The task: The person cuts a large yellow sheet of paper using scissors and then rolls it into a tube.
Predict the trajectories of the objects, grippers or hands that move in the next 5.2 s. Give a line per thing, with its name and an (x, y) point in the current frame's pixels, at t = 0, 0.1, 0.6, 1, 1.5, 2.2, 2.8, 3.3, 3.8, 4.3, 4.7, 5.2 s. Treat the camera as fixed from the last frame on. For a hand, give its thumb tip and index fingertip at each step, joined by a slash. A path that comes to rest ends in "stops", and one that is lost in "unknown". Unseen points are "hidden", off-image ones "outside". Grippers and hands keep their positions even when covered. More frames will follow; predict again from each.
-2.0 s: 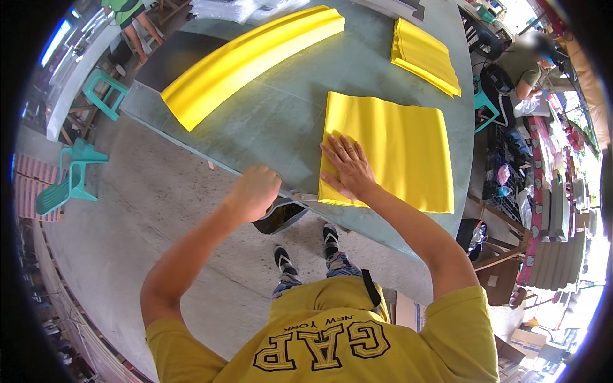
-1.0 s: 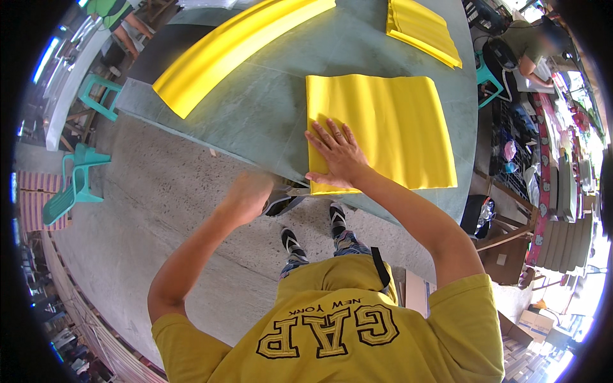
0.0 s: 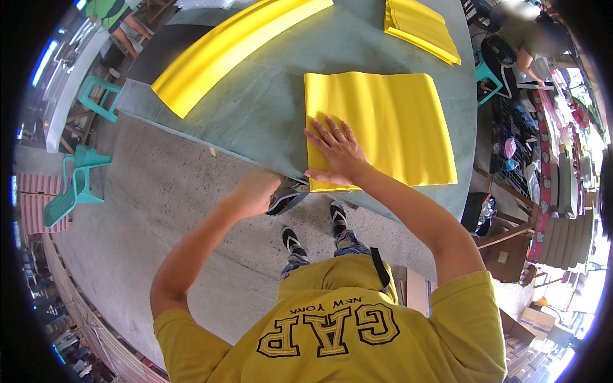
folded yellow sheet: hidden (381, 130) (375, 131) (373, 132) (343, 103) (326, 93) (326, 89) (327, 91) (322, 92) (321, 93) (322, 87) (324, 88)
large gray-handled scissors: (295, 188) (320, 199) (286, 223) (273, 217) (280, 213) (288, 222) (315, 223) (307, 219) (313, 215) (308, 211) (302, 210) (308, 215)
left hand: (268, 195)/(269, 190) (285, 206)/(287, 200) (258, 239)/(259, 232) (261, 243)/(259, 234) (272, 237)/(271, 232) (298, 246)/(298, 237) (319, 252)/(325, 248) (305, 255)/(318, 243) (312, 247)/(325, 238) (313, 245)/(325, 235) (307, 246)/(320, 235) (310, 251)/(329, 242)

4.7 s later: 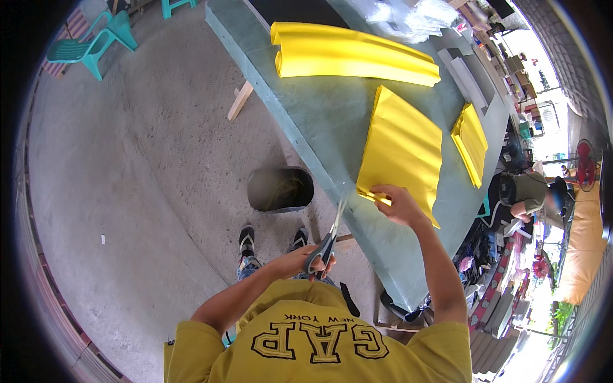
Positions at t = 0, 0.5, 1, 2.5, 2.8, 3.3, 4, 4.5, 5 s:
folded yellow sheet: (402, 153) (401, 154) (400, 157) (399, 167) (395, 172) (398, 172) (388, 179) stops
large gray-handled scissors: (331, 236) (336, 243) (338, 239) (346, 214) (344, 225) (347, 216) (340, 236) (340, 235) (341, 231)
left hand: (324, 268)/(332, 263) (328, 274)/(336, 273) (331, 268)/(342, 268) (339, 240)/(355, 239) (334, 252)/(350, 251) (345, 238)/(356, 241) (339, 268)/(347, 265) (337, 260)/(348, 257) (343, 259)/(351, 252)
right hand: (372, 210)/(372, 194) (379, 199)/(381, 194) (403, 182)/(398, 179) (367, 183)/(377, 164) (370, 188)/(381, 167) (375, 170)/(387, 152) (363, 189)/(373, 166) (363, 188)/(370, 166) unknown

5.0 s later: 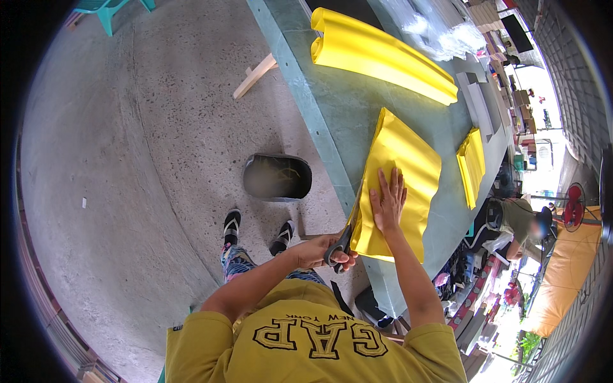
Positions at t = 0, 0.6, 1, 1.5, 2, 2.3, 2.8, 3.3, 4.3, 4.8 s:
large gray-handled scissors: (348, 232) (346, 238) (338, 244) (342, 232) (342, 232) (345, 229) (338, 235) (318, 226) (337, 239) (317, 257)
left hand: (347, 260)/(354, 254) (340, 265)/(350, 264) (330, 272)/(344, 270) (341, 255)/(345, 256) (341, 256)/(346, 257) (346, 253)/(349, 254) (337, 262)/(342, 262) (318, 256)/(327, 252) (326, 272)/(345, 267) (295, 286)/(318, 287)

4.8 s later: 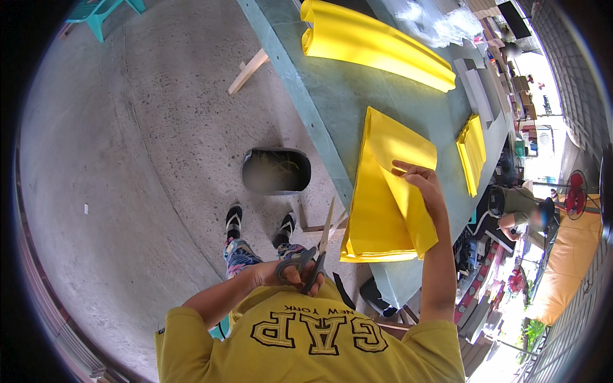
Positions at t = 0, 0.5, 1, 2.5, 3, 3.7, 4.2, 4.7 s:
large gray-handled scissors: (318, 251) (325, 247) (339, 239) (364, 196) (345, 197) (332, 211) (335, 202) (335, 193)
left hand: (297, 281)/(320, 281) (305, 273)/(324, 277) (321, 271)/(331, 269) (368, 216)/(375, 224) (348, 220)/(355, 220) (337, 236)/(344, 233) (341, 224)/(347, 223) (340, 215)/(344, 215)
right hand: (405, 180)/(400, 181) (370, 197)/(366, 197) (359, 196)/(370, 190) (369, 188)/(374, 187) (367, 158)/(375, 152) (342, 147)/(346, 124) (343, 147)/(348, 124) unknown

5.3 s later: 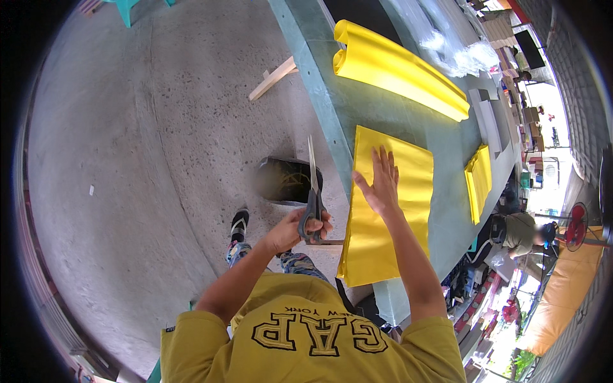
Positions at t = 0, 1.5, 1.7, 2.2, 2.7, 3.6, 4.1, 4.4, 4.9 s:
large gray-handled scissors: (314, 192) (344, 195) (343, 197) (344, 204) (332, 215) (327, 235) (327, 231) (333, 206) (328, 201)
left hand: (317, 223)/(326, 217) (335, 223)/(351, 225) (334, 227)/(351, 228) (333, 236)/(349, 235) (322, 243)/(337, 244) (313, 265)/(329, 263) (313, 264)/(329, 263) (320, 235)/(332, 236) (315, 228)/(325, 231)
right hand: (353, 176)/(373, 150) (391, 181)/(390, 179) (388, 181)/(387, 180) (402, 181)/(400, 179) (363, 188)/(367, 185) (374, 198)/(379, 188) (383, 197)/(383, 181) (391, 197)/(389, 180) (375, 198)/(378, 181)

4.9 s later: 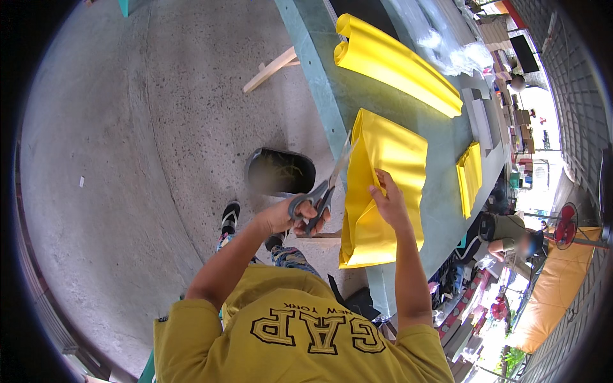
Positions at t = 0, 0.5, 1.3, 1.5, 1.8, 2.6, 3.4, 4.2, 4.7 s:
large gray-handled scissors: (327, 188) (314, 192) (315, 183) (314, 161) (313, 178) (330, 192) (332, 176) (334, 174) (335, 159)
left hand: (314, 215)/(323, 218) (296, 211)/(299, 219) (295, 196)/(294, 205) (291, 183)/(294, 193) (289, 193)/(291, 204) (309, 213)/(309, 224) (350, 201)/(346, 197) (347, 200)/(344, 195) (351, 191)/(349, 186)
right hand: (371, 188)/(374, 172) (375, 185)/(377, 169) (379, 186)/(378, 171) (380, 187)/(379, 171) (379, 187)/(380, 172) (346, 201)/(375, 158) (377, 200)/(370, 183) (373, 206)/(380, 173) (359, 204)/(379, 177)

